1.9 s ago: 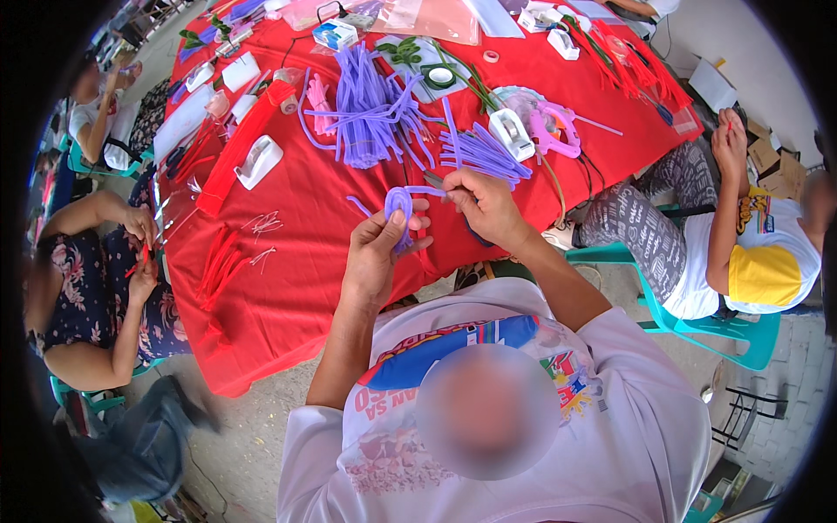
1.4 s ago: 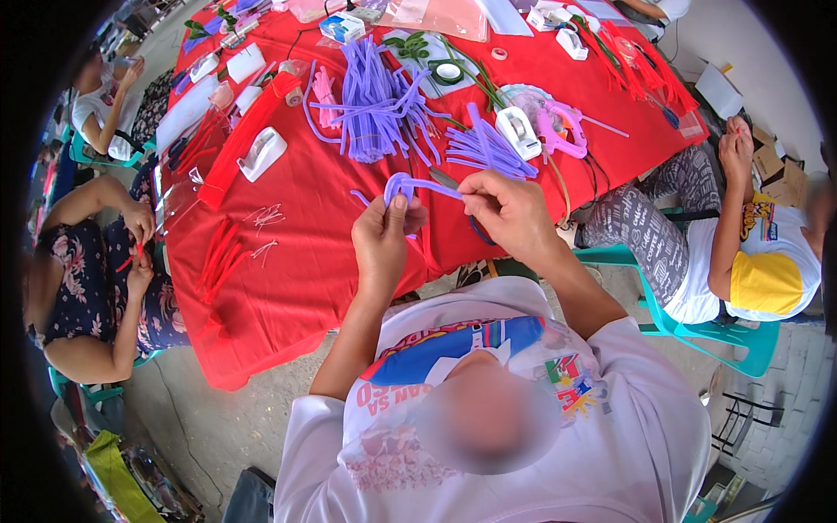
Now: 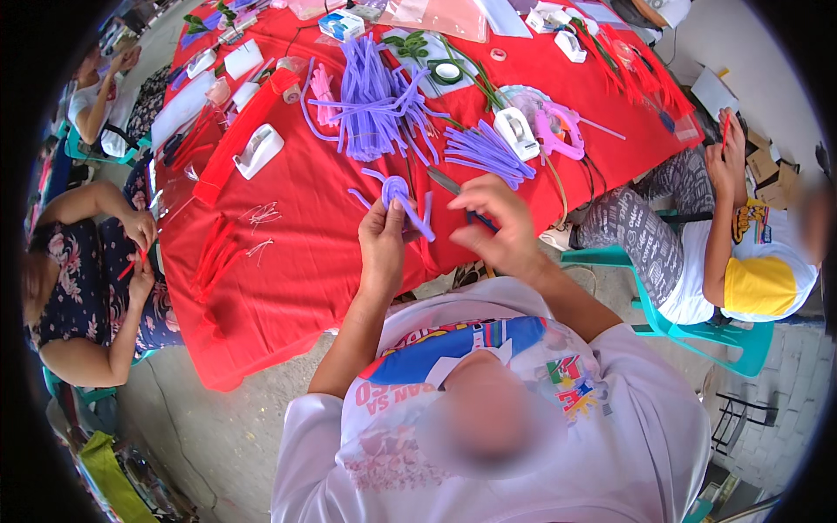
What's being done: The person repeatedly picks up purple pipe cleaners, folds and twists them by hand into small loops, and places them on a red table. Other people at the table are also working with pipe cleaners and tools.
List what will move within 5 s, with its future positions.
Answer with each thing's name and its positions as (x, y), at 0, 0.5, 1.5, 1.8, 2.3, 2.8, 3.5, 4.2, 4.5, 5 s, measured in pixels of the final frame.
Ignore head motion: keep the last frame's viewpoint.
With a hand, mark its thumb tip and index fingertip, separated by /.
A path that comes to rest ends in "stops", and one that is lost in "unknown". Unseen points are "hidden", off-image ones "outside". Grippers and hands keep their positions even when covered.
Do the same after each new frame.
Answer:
looped purple pipe cleaner petal: (395, 195) (390, 194) (404, 203) (411, 210) (408, 211) (417, 218) (426, 223) (424, 227) (425, 230) (424, 223)
left hand: (396, 199)/(414, 204) (392, 199)/(409, 201) (404, 207)/(411, 212) (415, 216)/(426, 218) (412, 218)/(422, 222) (422, 224)/(433, 232) (428, 231)/(440, 237) (426, 233)/(441, 239) (421, 229)/(438, 230) (426, 217)/(432, 208)
right hand: (459, 216)/(463, 203) (456, 187)/(438, 205) (419, 212)/(425, 202) (420, 204)/(426, 199) (417, 214)/(422, 207) (417, 206)/(427, 199) (422, 208)/(428, 197) (420, 203)/(436, 201) stops

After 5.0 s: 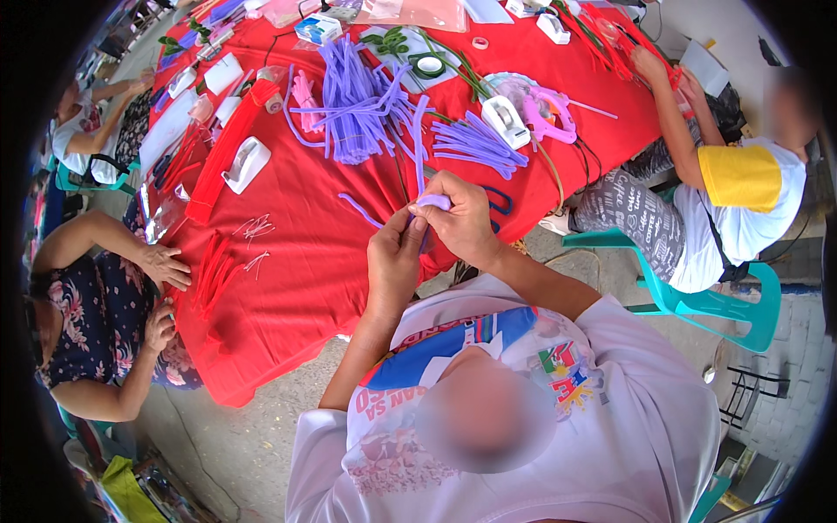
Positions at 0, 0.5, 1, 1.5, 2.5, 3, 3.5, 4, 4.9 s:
left hand: (420, 216)/(426, 206) (416, 217)/(419, 221) (415, 216)/(419, 216) (417, 223)/(419, 223) (412, 216)/(416, 224) (418, 224)/(414, 227) (418, 221)/(413, 219) stops

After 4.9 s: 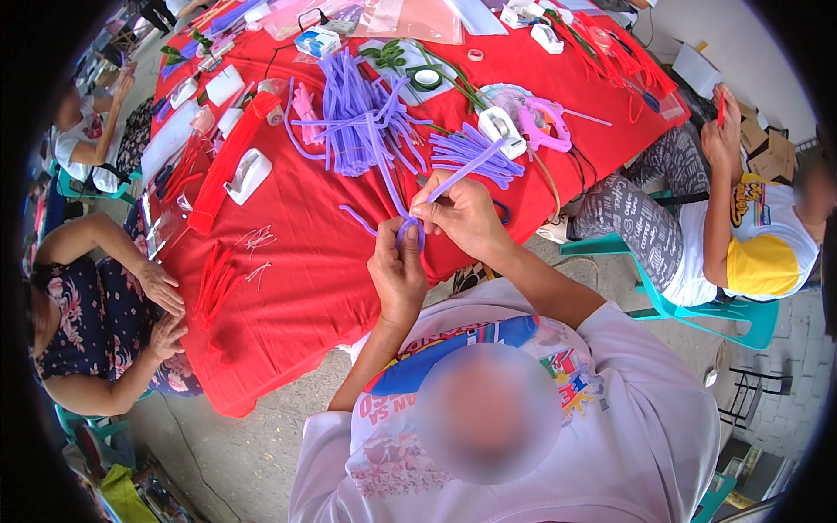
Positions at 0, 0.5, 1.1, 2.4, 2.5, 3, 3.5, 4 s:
looped purple pipe cleaner petal: (411, 230) (414, 235) (423, 255) (404, 234) (409, 240) (433, 256) (413, 226) (420, 238)
left hand: (411, 228)/(409, 228) (414, 232)/(411, 232) (420, 241)/(434, 254) (407, 230)/(405, 230) (409, 232)/(412, 236) (421, 243)/(436, 253) (413, 221)/(411, 224) (417, 227)/(427, 234)
right hand: (414, 208)/(421, 205) (419, 224)/(420, 218) (428, 245)/(429, 236) (414, 221)/(412, 215) (413, 227)/(414, 218) (433, 231)/(426, 221) (426, 211)/(420, 207) (426, 221)/(425, 215)

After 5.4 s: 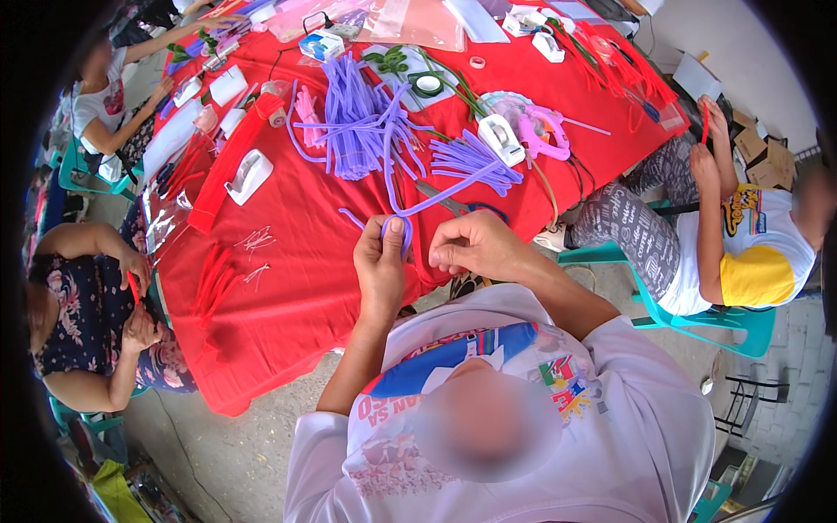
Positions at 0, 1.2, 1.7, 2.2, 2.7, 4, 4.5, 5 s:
looped purple pipe cleaner petal: (398, 231) (423, 233) (426, 243) (435, 252) (438, 268) (436, 289) (422, 244) (417, 231)
left hand: (397, 220)/(404, 229) (422, 232)/(420, 232) (424, 235)/(431, 239) (434, 249)/(432, 243) (440, 265)/(448, 257) (444, 277)/(446, 280) (421, 238)/(424, 238) (407, 218)/(414, 217)
right hand: (433, 257)/(434, 261) (432, 224)/(435, 219) (439, 229)/(440, 224) (451, 242)/(452, 236) (455, 256)/(449, 254) (451, 278)/(450, 274) (442, 211)/(443, 202) (426, 227)/(429, 228)

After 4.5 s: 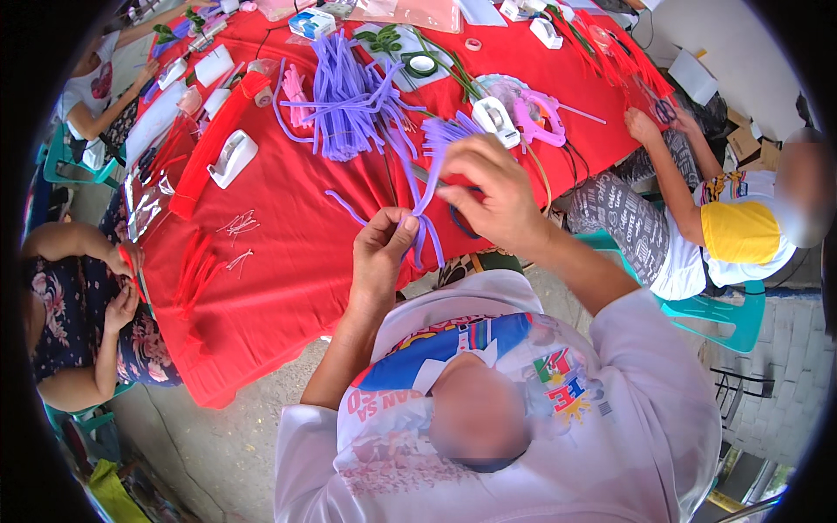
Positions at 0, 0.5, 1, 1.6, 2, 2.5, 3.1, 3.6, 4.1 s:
looped purple pipe cleaner petal: (416, 226) (410, 212) (407, 210) (400, 208) (395, 206) (400, 202) (414, 211) (418, 217) (420, 215)
left hand: (414, 219)/(417, 220) (399, 199)/(406, 198) (406, 206)/(414, 206) (391, 199)/(400, 196) (381, 198)/(398, 193) (400, 215)/(415, 217) (417, 223)/(430, 234) (423, 231)/(433, 248) (410, 222)/(435, 236)
right hand: (438, 192)/(440, 183) (419, 208)/(422, 210) (418, 207)/(426, 206) (408, 203)/(411, 203) (399, 203)/(400, 202) (406, 200)/(413, 198) (416, 209)/(411, 205) (414, 218)/(412, 215) (415, 214)/(416, 213)

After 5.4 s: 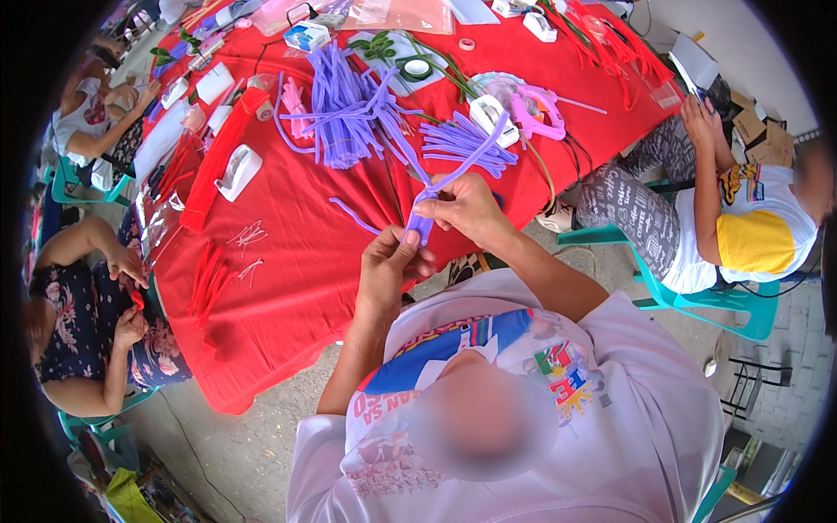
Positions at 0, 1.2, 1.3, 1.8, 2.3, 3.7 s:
looped purple pipe cleaner petal: (422, 218) (365, 218) (357, 212) (367, 206) (383, 203) (396, 216)
left hand: (411, 234)/(420, 243) (351, 221)/(365, 224) (347, 217)/(361, 220) (366, 219)/(379, 223) (385, 221)/(398, 230) (399, 236)/(411, 248)
right hand: (416, 208)/(421, 210) (353, 201)/(359, 204) (351, 198)/(358, 200) (362, 196)/(365, 201) (393, 209)/(388, 206) (423, 203)/(412, 180)

